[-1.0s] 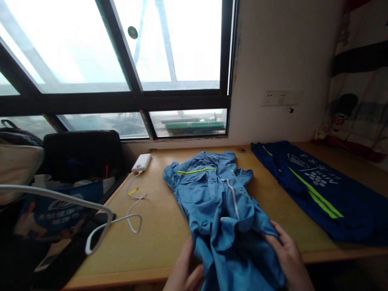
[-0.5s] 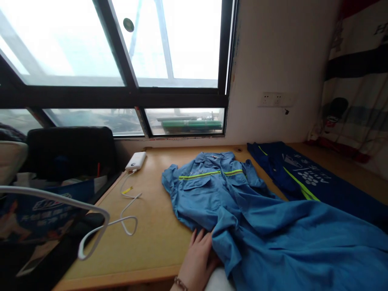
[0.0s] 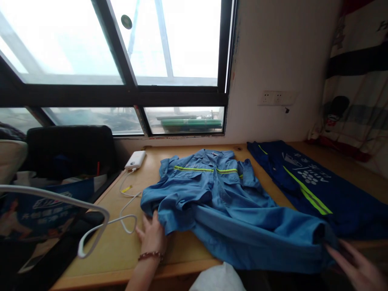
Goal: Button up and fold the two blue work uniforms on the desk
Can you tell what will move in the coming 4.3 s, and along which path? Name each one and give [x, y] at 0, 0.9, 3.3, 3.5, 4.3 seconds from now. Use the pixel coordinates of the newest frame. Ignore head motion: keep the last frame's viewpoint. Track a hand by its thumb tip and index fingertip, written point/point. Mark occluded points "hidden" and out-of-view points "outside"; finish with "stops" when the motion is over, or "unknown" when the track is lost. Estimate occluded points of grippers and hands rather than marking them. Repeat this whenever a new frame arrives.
light blue work shirt: [221, 204] [216, 214] [214, 211] stops
left hand: [166, 224]/[163, 209] outside/[198, 263] [213, 172]/[210, 171] unknown
right hand: [331, 247]/[331, 234] [238, 202]/[234, 194] [217, 170]/[214, 169] [216, 170]/[214, 171] [213, 174]/[209, 171]

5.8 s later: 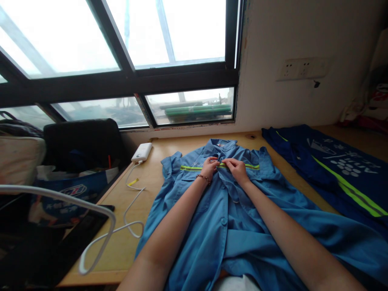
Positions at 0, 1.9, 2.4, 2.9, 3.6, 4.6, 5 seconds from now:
left hand: [221, 163]/[217, 159] [222, 165]/[222, 158] [221, 177]/[222, 177] [225, 173]/[221, 174] [228, 180]/[223, 176] [226, 173]/[219, 175] [225, 173]/[220, 175]

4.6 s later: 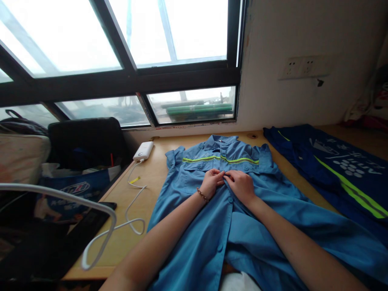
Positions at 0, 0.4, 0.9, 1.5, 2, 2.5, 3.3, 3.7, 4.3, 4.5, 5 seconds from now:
light blue work shirt: [230, 205] [230, 206] [229, 206] [230, 206] [230, 198] stops
left hand: [226, 172]/[220, 174] [226, 172]/[221, 174] [225, 175]/[219, 172] [226, 176]/[219, 171] [225, 160]/[218, 158] [226, 163]/[221, 157] [228, 182]/[228, 180] [232, 179]/[229, 179] [232, 179]/[229, 180] [232, 179]/[226, 180] [229, 179]/[222, 176]
right hand: [227, 176]/[227, 176] [229, 174]/[226, 175] [228, 175]/[226, 174] [228, 172]/[228, 174] [235, 182]/[231, 179] [239, 178]/[231, 175] [241, 175]/[236, 172] [235, 176]/[229, 177] [233, 180]/[234, 179] [232, 183]/[232, 179] [231, 184]/[230, 178]

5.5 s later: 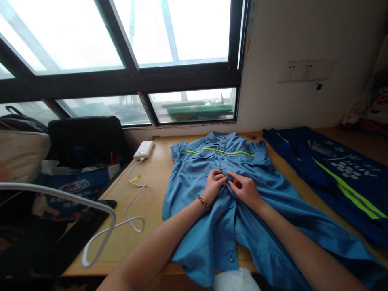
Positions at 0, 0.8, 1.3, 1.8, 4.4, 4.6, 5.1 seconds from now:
light blue work shirt: [229, 195] [230, 185] [230, 182] [230, 183] stops
left hand: [229, 178]/[221, 174] [227, 165]/[223, 160] [228, 168]/[225, 161] [258, 202]/[254, 202] [237, 194]/[231, 195] [240, 189]/[235, 188] [240, 182]/[235, 182]
right hand: [231, 183]/[227, 173] [240, 183]/[234, 179] [246, 173]/[242, 175] [246, 167]/[245, 171] [245, 180]/[237, 180] [243, 185]/[234, 185] [239, 180]/[236, 181]

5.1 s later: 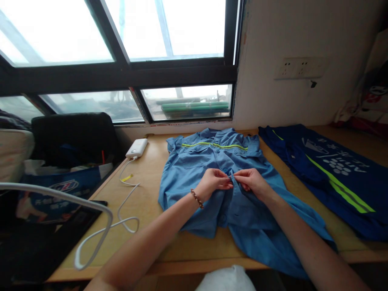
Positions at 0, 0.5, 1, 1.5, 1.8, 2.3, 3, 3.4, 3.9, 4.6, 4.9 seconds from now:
light blue work shirt: [223, 183] [223, 183] [223, 183] [223, 183] [223, 183] [223, 175] stops
left hand: [234, 180]/[229, 180] [231, 180]/[226, 182] [226, 181]/[221, 178] [228, 182]/[220, 177] [229, 187]/[224, 178] [226, 171]/[219, 163] [228, 177]/[226, 159] [225, 181]/[236, 172] [227, 177]/[232, 168] [229, 204]/[228, 201] [234, 180]/[229, 181]
right hand: [233, 177]/[231, 179] [231, 182]/[232, 183] [227, 184]/[229, 179] [228, 177]/[233, 181] [228, 177]/[233, 182] [222, 191]/[226, 189] [231, 190]/[230, 188] [228, 188]/[231, 184] [237, 179]/[236, 181] [252, 163]/[250, 163] [242, 168]/[238, 170]

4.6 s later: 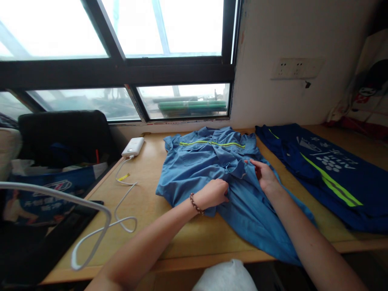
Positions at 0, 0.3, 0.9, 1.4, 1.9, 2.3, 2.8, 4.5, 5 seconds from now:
light blue work shirt: [220, 172] [220, 171] [220, 171] [220, 172] [221, 173] [221, 173] [223, 182] hidden [222, 211]
left hand: [228, 201]/[226, 198] [233, 177]/[227, 179] [230, 179]/[226, 177] [232, 179]/[229, 180] [229, 178]/[227, 179] [226, 181]/[223, 177] [232, 211]/[229, 201] unknown
right hand: [250, 161]/[247, 161] [240, 166]/[236, 168] [234, 173]/[231, 176] [230, 180]/[233, 182] [229, 181]/[232, 184] [229, 181]/[232, 186] [238, 197]/[247, 207] unknown

